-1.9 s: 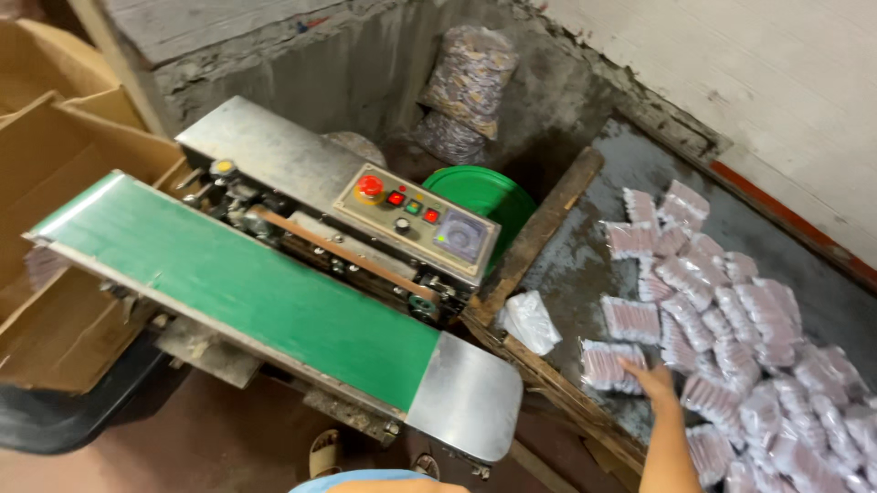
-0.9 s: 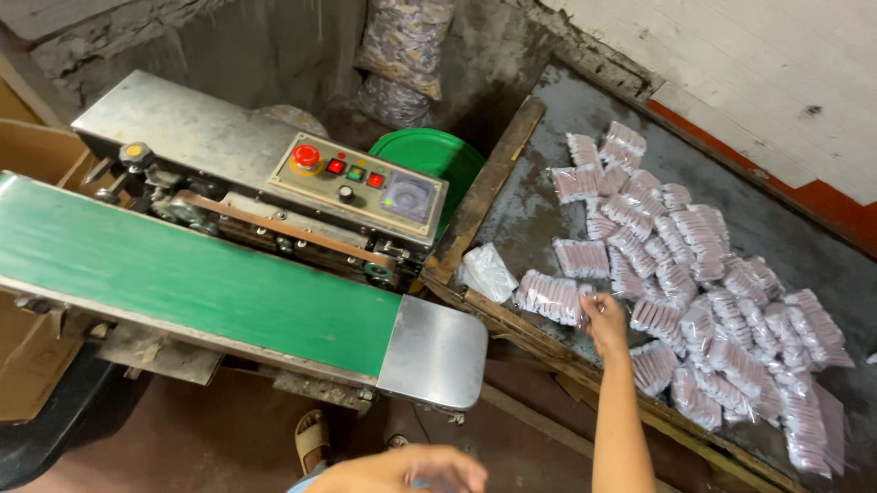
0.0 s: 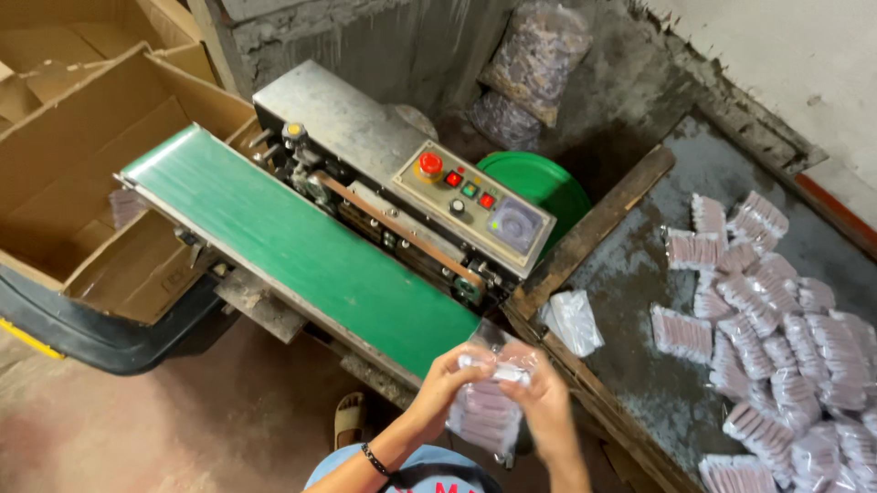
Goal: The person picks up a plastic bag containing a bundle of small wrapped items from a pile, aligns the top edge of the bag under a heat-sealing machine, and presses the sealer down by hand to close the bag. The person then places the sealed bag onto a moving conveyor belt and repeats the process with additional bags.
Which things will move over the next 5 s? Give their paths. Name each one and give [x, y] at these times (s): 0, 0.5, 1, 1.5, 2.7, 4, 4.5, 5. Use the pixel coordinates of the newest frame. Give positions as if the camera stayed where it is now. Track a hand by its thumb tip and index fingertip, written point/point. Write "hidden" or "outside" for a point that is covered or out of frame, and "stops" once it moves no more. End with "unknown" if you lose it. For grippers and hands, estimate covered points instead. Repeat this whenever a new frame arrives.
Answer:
clear bag of wrapped pink sticks: [488, 404] [469, 361] [473, 339] [442, 309] [297, 184] stops
clear bag of wrapped pink sticks: [681, 334] [681, 334] [681, 334] [681, 334] [611, 394] [494, 368] [479, 352] [460, 326]
left hand: [491, 371]/[490, 364] [476, 320]/[478, 323] [471, 310]/[471, 312] [435, 288]/[435, 288] [565, 357]/[567, 355] [494, 325]/[500, 315] [481, 314]/[473, 316] [456, 290]/[452, 292]
right hand: [498, 385]/[507, 348] [508, 336]/[500, 335] [510, 321]/[512, 323] [628, 330]/[617, 327] [620, 362]/[627, 381] [522, 348]/[519, 339] [507, 315]/[509, 319] [492, 295]/[498, 299]

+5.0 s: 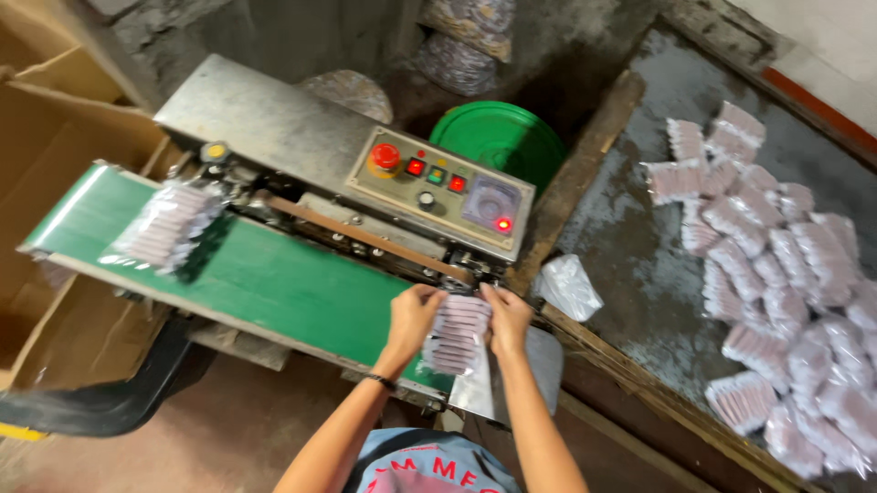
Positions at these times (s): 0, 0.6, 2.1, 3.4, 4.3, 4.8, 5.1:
clear bag of wrapped pink sticks: [456, 333] [417, 314] [417, 314] [417, 314] hidden hidden hidden
clear bag of wrapped pink sticks: [741, 401] [751, 405] [576, 482] [451, 335] [410, 304] stops
clear bag of wrapped pink sticks: [792, 441] [792, 441] [792, 441] [792, 441] [761, 385] [669, 348] [621, 369]
left hand: [443, 293]/[439, 293] [381, 302]/[368, 284] [510, 386]/[527, 351] [424, 287]/[425, 287] [416, 316]/[411, 302] [686, 398]/[664, 352] [598, 355]/[606, 348]
right hand: [482, 285]/[488, 285] [702, 394]/[736, 364] [553, 369]/[536, 368] [492, 287]/[492, 291] [723, 374]/[776, 378] [651, 352]/[629, 338] [608, 369]/[598, 333]

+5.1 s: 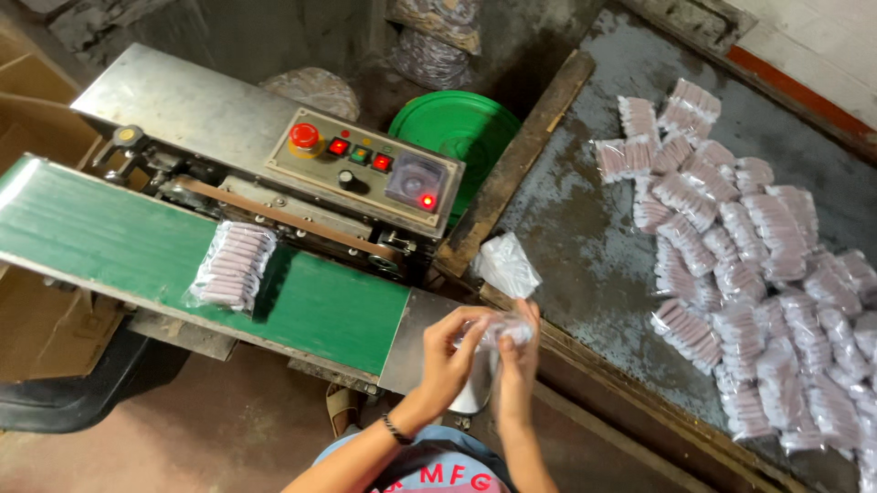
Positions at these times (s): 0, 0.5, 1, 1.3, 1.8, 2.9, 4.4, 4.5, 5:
clear bag of wrapped pink sticks: [502, 336] [407, 334] [392, 323] [360, 311] [358, 299] outside stops
clear bag of wrapped pink sticks: [687, 334] [687, 334] [687, 334] [687, 334] [684, 336] [573, 326] [390, 352] [402, 356] [395, 346]
left hand: [486, 323]/[496, 317] [427, 304]/[427, 293] [410, 298]/[413, 300] [383, 286]/[386, 289] [320, 274]/[320, 270] [603, 351]/[609, 330] [392, 301]/[398, 279] [385, 298]/[386, 269] [398, 306]/[403, 303]
right hand: [507, 341]/[510, 307] [476, 299]/[454, 302] [449, 294]/[450, 299] [434, 280]/[433, 286] [642, 306]/[674, 316] [612, 341]/[579, 319] [422, 319]/[421, 315] [433, 322]/[435, 317] [430, 301]/[431, 309]

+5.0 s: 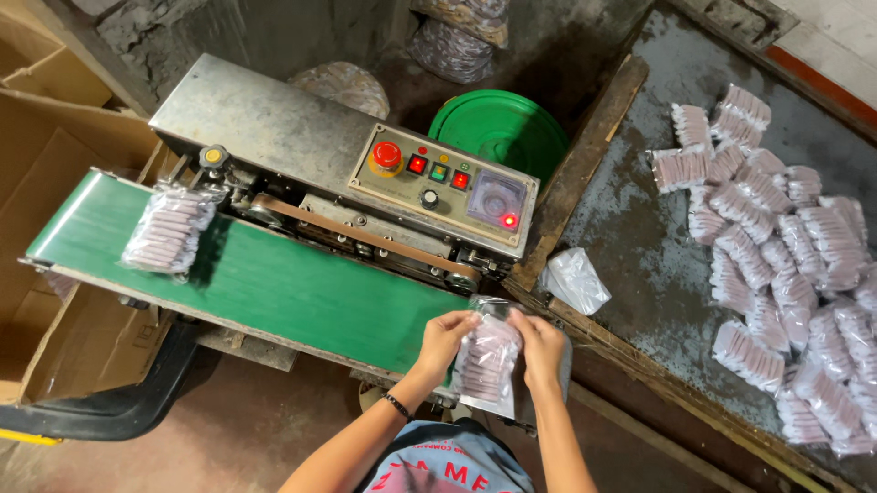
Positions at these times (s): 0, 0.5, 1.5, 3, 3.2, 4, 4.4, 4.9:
clear bag of wrapped pink sticks: [488, 359] [491, 352] [520, 365] [222, 253] stops
clear bag of wrapped pink sticks: [750, 356] [750, 356] [750, 356] [750, 356] [742, 345] [646, 354] [611, 350] [572, 378]
left hand: [482, 317]/[484, 313] [483, 303]/[482, 301] [497, 305]/[500, 310] [384, 277]/[377, 267] [387, 309]/[369, 287] [617, 339]/[614, 316] [658, 400]/[642, 378] [574, 355]/[566, 311]
right hand: [513, 312]/[512, 319] [513, 299]/[511, 307] [523, 313]/[520, 325] [690, 331]/[726, 330] [721, 334]/[754, 331] [715, 383]/[666, 324] [631, 367]/[582, 348] [601, 365]/[594, 353]

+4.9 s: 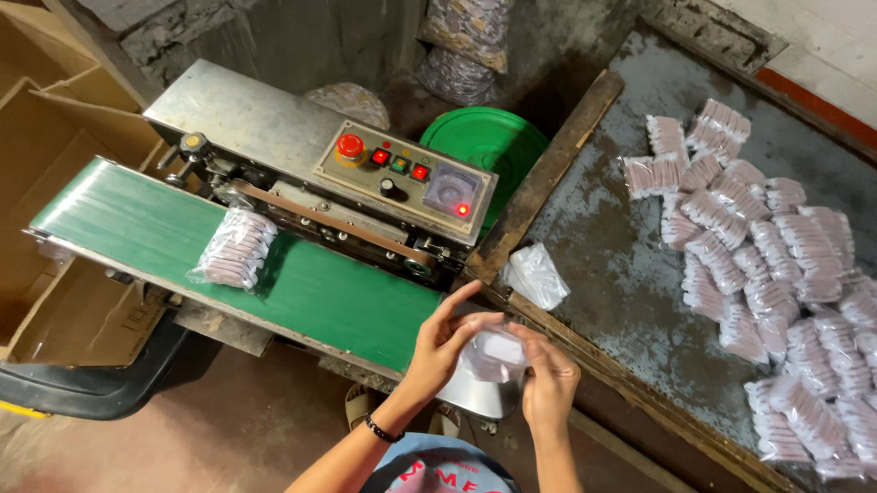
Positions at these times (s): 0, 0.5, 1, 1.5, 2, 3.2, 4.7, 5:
clear bag of wrapped pink sticks: [493, 355] [464, 344] [445, 348] [433, 321] [402, 313] [227, 203] stops
clear bag of wrapped pink sticks: [702, 288] [702, 288] [702, 288] [702, 288] [702, 288] [638, 317] [429, 311] [415, 300]
left hand: [480, 323]/[479, 283] [456, 311]/[469, 306] [442, 307]/[449, 306] [428, 288]/[427, 289] [380, 283]/[379, 281] [641, 310]/[640, 306] [418, 274]/[417, 277] [377, 267]/[376, 269]
right hand: [524, 345]/[520, 334] [492, 346]/[489, 333] [481, 312]/[477, 313] [467, 289]/[467, 296] [473, 284]/[465, 294] [629, 316]/[649, 309] [469, 278]/[467, 283] [581, 275]/[582, 273]

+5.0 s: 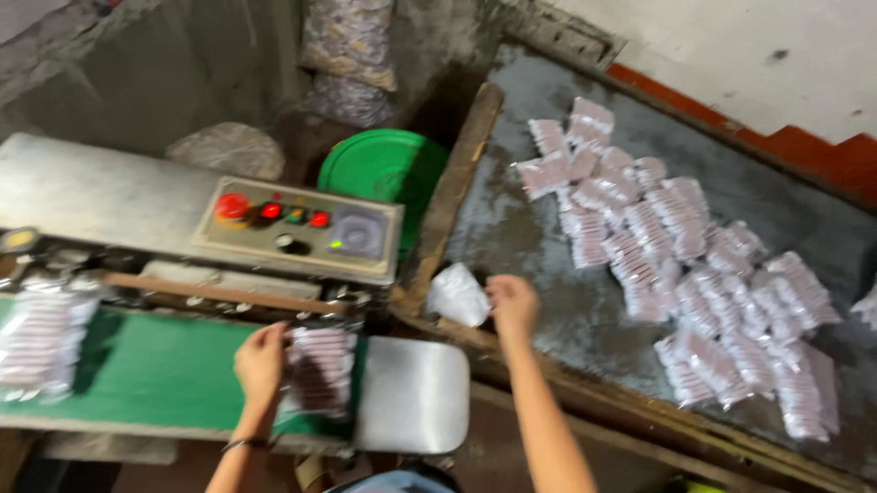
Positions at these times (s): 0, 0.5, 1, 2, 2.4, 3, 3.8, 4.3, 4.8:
clear bag of wrapped pink sticks: [318, 368] [372, 346] [372, 346] [372, 346] [372, 346] [372, 346] hidden hidden hidden
clear bag of wrapped pink sticks: [584, 234] [579, 213] [587, 308] [355, 390] [336, 378] [288, 354] [405, 289] stops
clear bag of wrapped pink sticks: [629, 260] [629, 260] [629, 260] [629, 260] [629, 260] [629, 260] [607, 251] [579, 297] [476, 361]
left hand: [282, 326]/[282, 328] [267, 389]/[245, 370] [572, 330]/[558, 309] [358, 333]/[358, 330] [348, 329]/[351, 327] [321, 319]/[324, 321] [308, 360]/[296, 342] [586, 304]/[573, 289] [461, 320]/[465, 325]
right hand: [492, 284]/[493, 282] [560, 222]/[584, 220] [570, 308]/[583, 278] [394, 320]/[398, 320] [393, 313]/[399, 316] [376, 303]/[383, 309] [580, 229]/[597, 238] [580, 278]/[578, 276] [496, 329]/[491, 329]

